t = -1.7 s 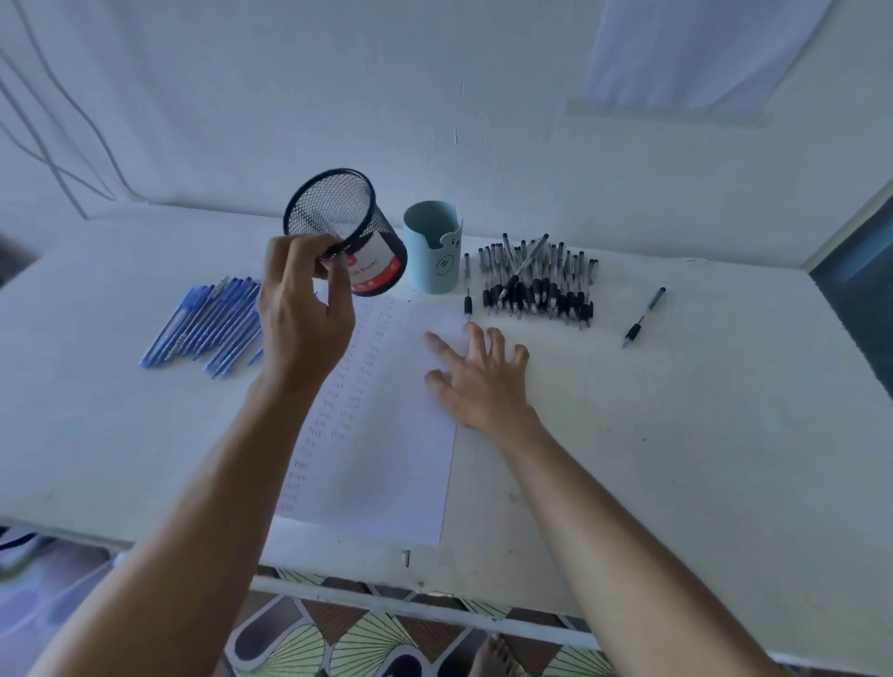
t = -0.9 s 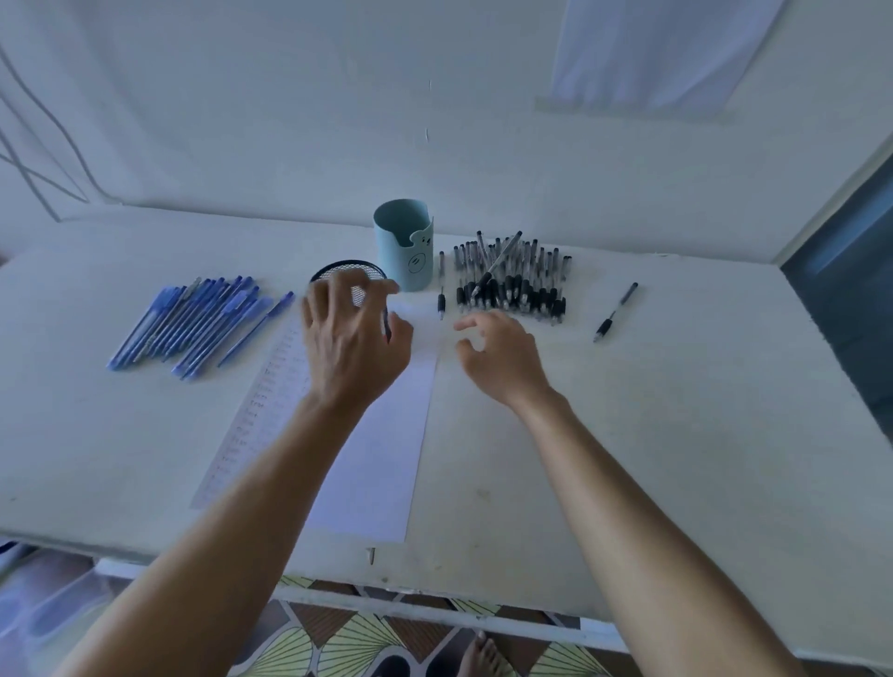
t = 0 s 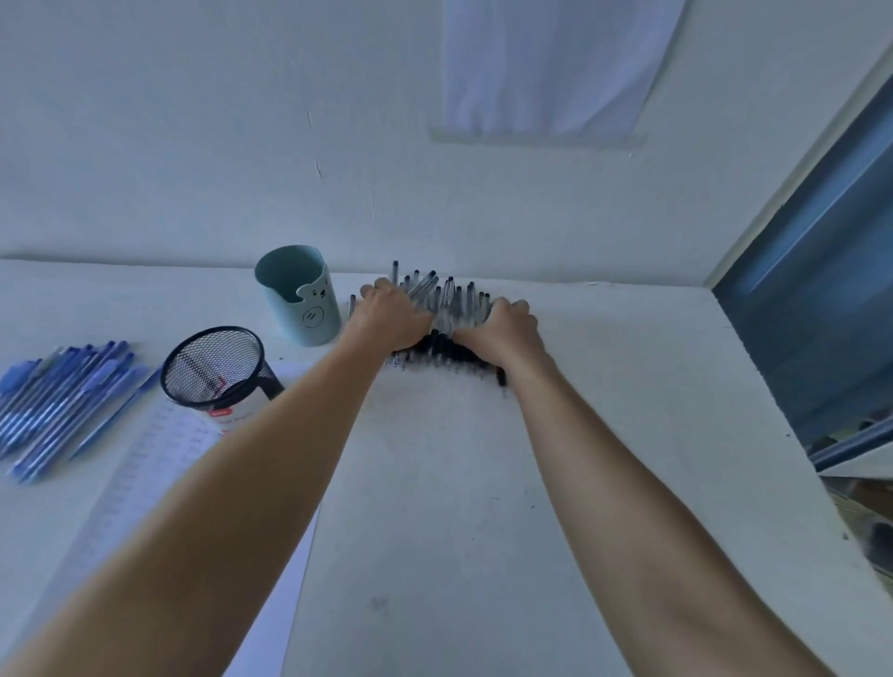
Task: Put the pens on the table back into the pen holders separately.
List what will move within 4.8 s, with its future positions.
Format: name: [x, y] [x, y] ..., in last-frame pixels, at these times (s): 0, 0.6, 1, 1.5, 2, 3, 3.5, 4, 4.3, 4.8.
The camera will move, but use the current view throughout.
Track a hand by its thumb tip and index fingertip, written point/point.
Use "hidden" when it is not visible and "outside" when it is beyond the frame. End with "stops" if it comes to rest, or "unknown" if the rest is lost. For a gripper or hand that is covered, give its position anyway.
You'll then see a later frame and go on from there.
bunch of black pens: [412, 304] [400, 316] [385, 321] [371, 368] [367, 366] [145, 320] [180, 355] stops
bunch of black pens: [477, 321] [476, 329] [480, 331] [478, 359] [490, 376] [260, 320] [236, 347] stops
bunch of black pens: hidden hidden hidden [429, 320] [429, 320] [429, 320] [429, 320] [429, 320] [429, 320] [450, 325]
left hand: [425, 311]/[384, 289] [393, 343]/[387, 343] [396, 358]/[387, 358] [397, 379]/[382, 396] [393, 371]/[386, 393] [178, 319]/[179, 319] [141, 298]/[117, 262] [345, 328]/[352, 308] [402, 314]/[383, 301] [414, 318]/[367, 306]
right hand: [449, 325]/[492, 314] [487, 357]/[501, 330] [479, 359]/[487, 358] [452, 361]/[471, 364] [457, 370]/[471, 381] [203, 305]/[223, 328] [252, 312]/[260, 292] [413, 310]/[403, 310] [458, 312]/[499, 306] [412, 324]/[469, 296]

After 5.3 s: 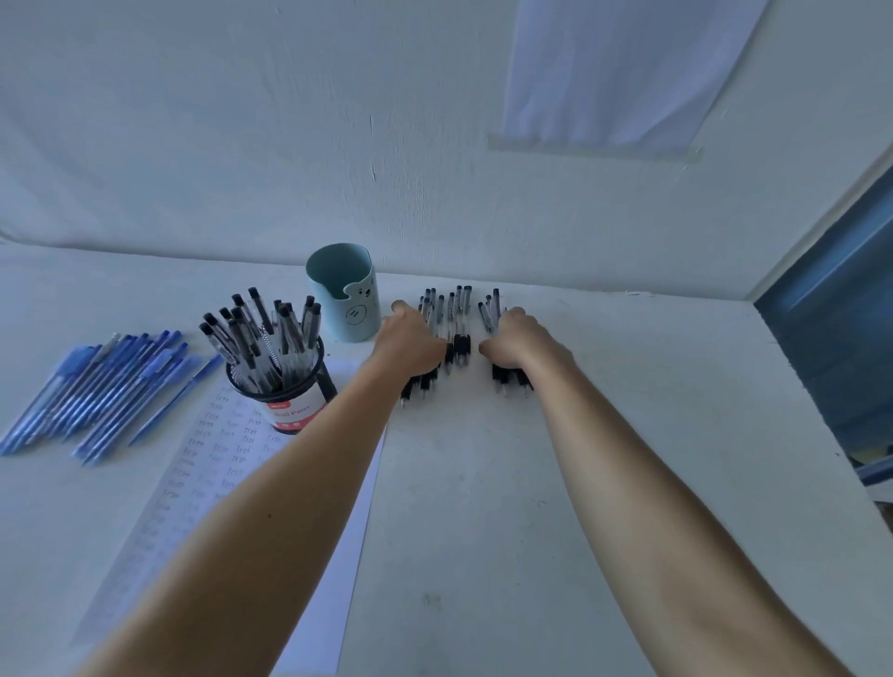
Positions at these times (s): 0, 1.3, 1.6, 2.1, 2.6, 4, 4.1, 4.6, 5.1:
bunch of black pens: [421, 349] [368, 356] [168, 292] [180, 308] [157, 291] [259, 328] [252, 330] hidden hidden
bunch of black pens: [500, 339] [481, 371] [391, 308] [337, 282] [319, 298] [283, 329] [276, 331] hidden hidden
left hand: [430, 341]/[403, 316] [405, 327]/[384, 349] [179, 248]/[176, 284] [192, 268]/[181, 277] [150, 235]/[168, 271] [300, 342]/[259, 274] [292, 323]/[241, 270] [279, 324]/[299, 300] [301, 334]/[304, 295]
right hand: [492, 343]/[516, 322] [445, 351]/[459, 372] [351, 286]/[365, 321] [309, 257]/[302, 286] [282, 267]/[291, 295] [282, 413]/[298, 354] [274, 413]/[297, 358] [271, 413]/[292, 362] [304, 413]/[303, 350]

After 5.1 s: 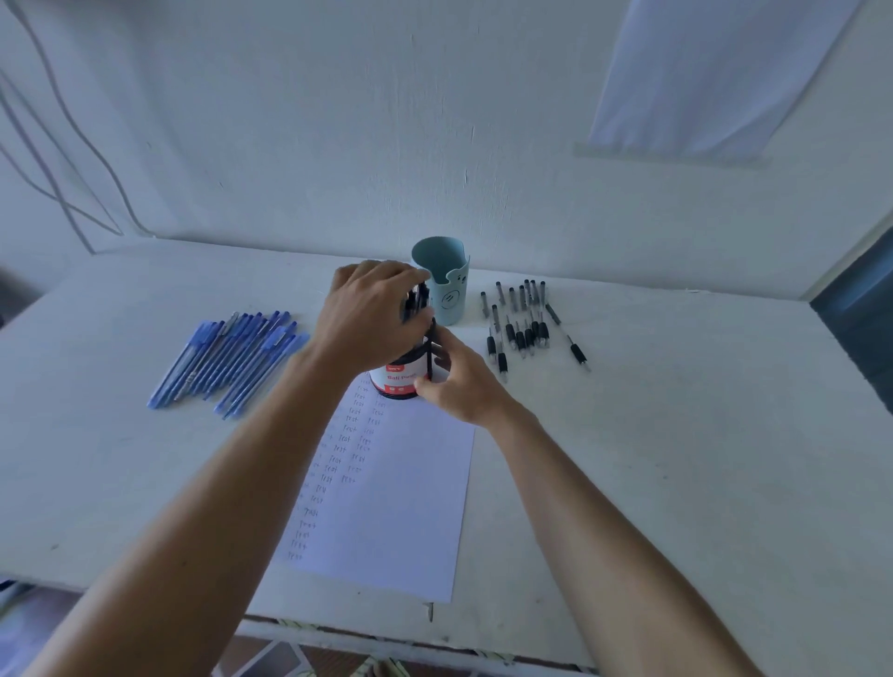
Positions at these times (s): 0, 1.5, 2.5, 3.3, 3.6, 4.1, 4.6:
bunch of black pens: [502, 327] [519, 301] [485, 286] [349, 276] [344, 279] [362, 282] [375, 292]
bunch of black pens: [540, 318] [557, 301] [565, 307] [431, 248] [424, 272] [425, 283] [418, 289]
left hand: [428, 307]/[422, 275] [516, 329]/[507, 313] [520, 272]/[503, 293] [362, 270]/[365, 275] [364, 274]/[359, 269] [367, 227]/[390, 243] [428, 329]/[389, 283]
right hand: [415, 381]/[412, 326] [573, 324]/[571, 311] [526, 304]/[540, 318] [404, 244]/[388, 270] [373, 282]/[379, 282] [401, 251]/[408, 237] [383, 381]/[400, 333]

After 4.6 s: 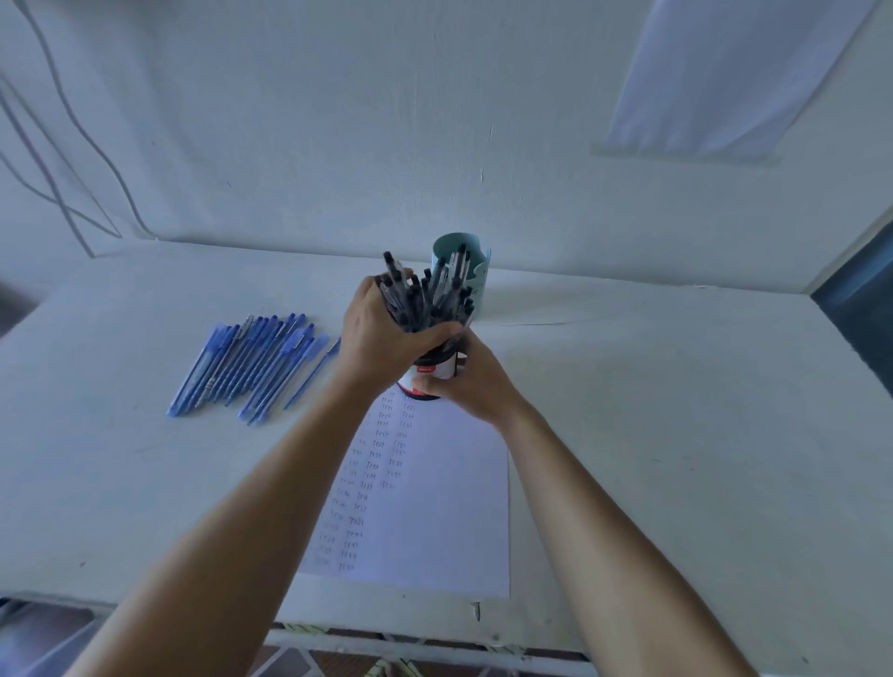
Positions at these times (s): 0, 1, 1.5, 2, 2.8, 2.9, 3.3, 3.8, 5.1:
black mesh pen holder: [430, 366] [429, 366] [429, 367] [429, 367] [432, 367] [434, 367] [426, 364] [517, 340] [562, 345]
left hand: [460, 329]/[418, 284] [427, 281]/[400, 249] [444, 276]/[430, 280] [478, 340]/[475, 251] [484, 324]/[422, 254] [477, 321]/[439, 254] [377, 262]/[399, 247] [425, 379]/[410, 345] [394, 387]/[385, 352]
right hand: [413, 382]/[427, 334] [408, 383]/[428, 331] [411, 386]/[430, 335] [405, 385]/[428, 330] [410, 388]/[429, 342] [410, 385]/[428, 338] [402, 382]/[429, 328] [484, 347]/[525, 317] [420, 298]/[493, 270]

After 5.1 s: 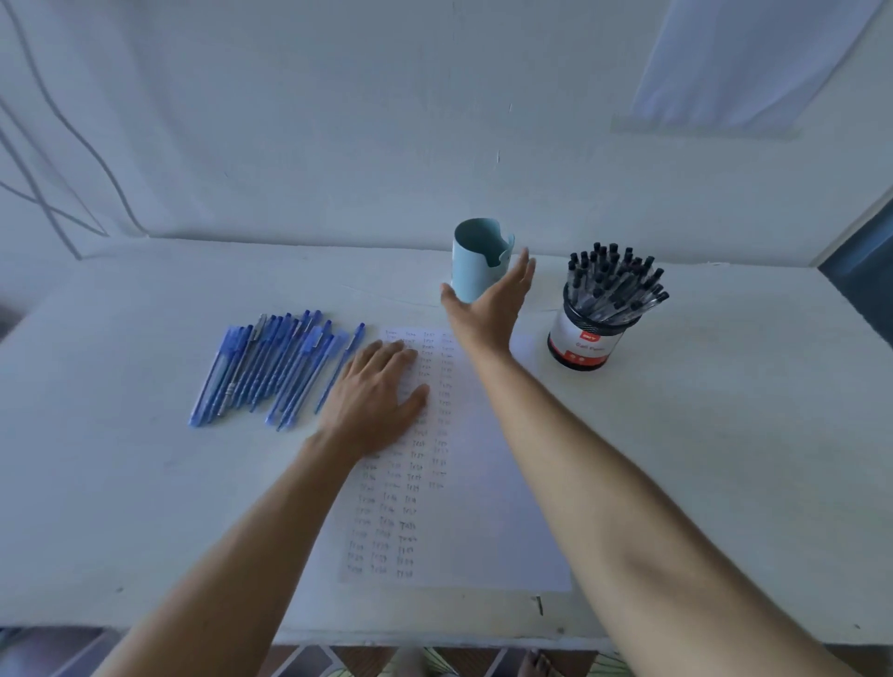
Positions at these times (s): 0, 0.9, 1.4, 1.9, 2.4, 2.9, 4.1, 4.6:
teal pen holder: [480, 260] [467, 326] [467, 336] stops
bunch of blue pens: [234, 368] [234, 368] [238, 351] [229, 359] [207, 351] [176, 314] [400, 217] [433, 224]
bunch of blue pens: [299, 371] [299, 371] [299, 371] [295, 362] [265, 330] [262, 277] [554, 227] [577, 234]
left hand: [425, 382]/[409, 346] [418, 384]/[405, 348] [262, 350]/[206, 355] [251, 360]/[204, 348] [196, 380]/[188, 370] [193, 337]/[179, 340] [431, 218]/[435, 229] [468, 230]/[454, 230]
right hand: [444, 288]/[517, 256] [441, 349]/[510, 302] [322, 369]/[351, 341] [258, 370]/[322, 319] [283, 354]/[296, 323] [267, 301]/[278, 284] [520, 209]/[528, 234] [537, 216]/[545, 246]

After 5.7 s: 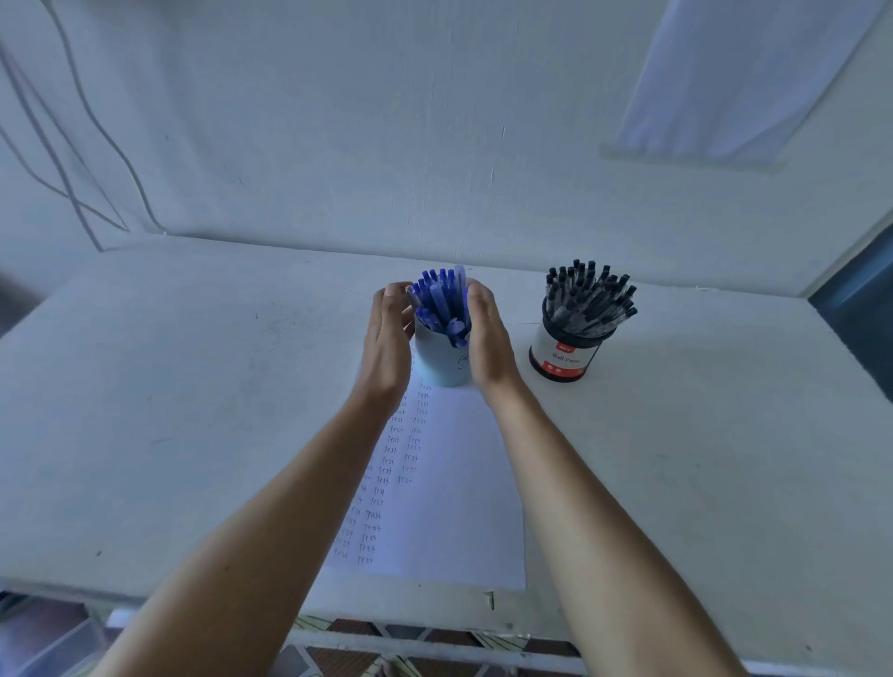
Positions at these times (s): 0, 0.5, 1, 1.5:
black mesh pen holder: [569, 345] [569, 345] [561, 331] [488, 325]
teal pen holder: [444, 346] [447, 344] [437, 332] [404, 315]
bunch of blue pens: [433, 300] [433, 298] [418, 285] [386, 273]
bunch of blue pens: [453, 303] [456, 303] [442, 290] [409, 278]
left hand: [396, 285]/[423, 292] [475, 360]/[421, 311] [459, 346]/[417, 305] [423, 334]/[391, 288]
right hand: [469, 285]/[453, 286] [567, 359]/[597, 343] [526, 335]/[580, 320] [463, 328]/[503, 300]

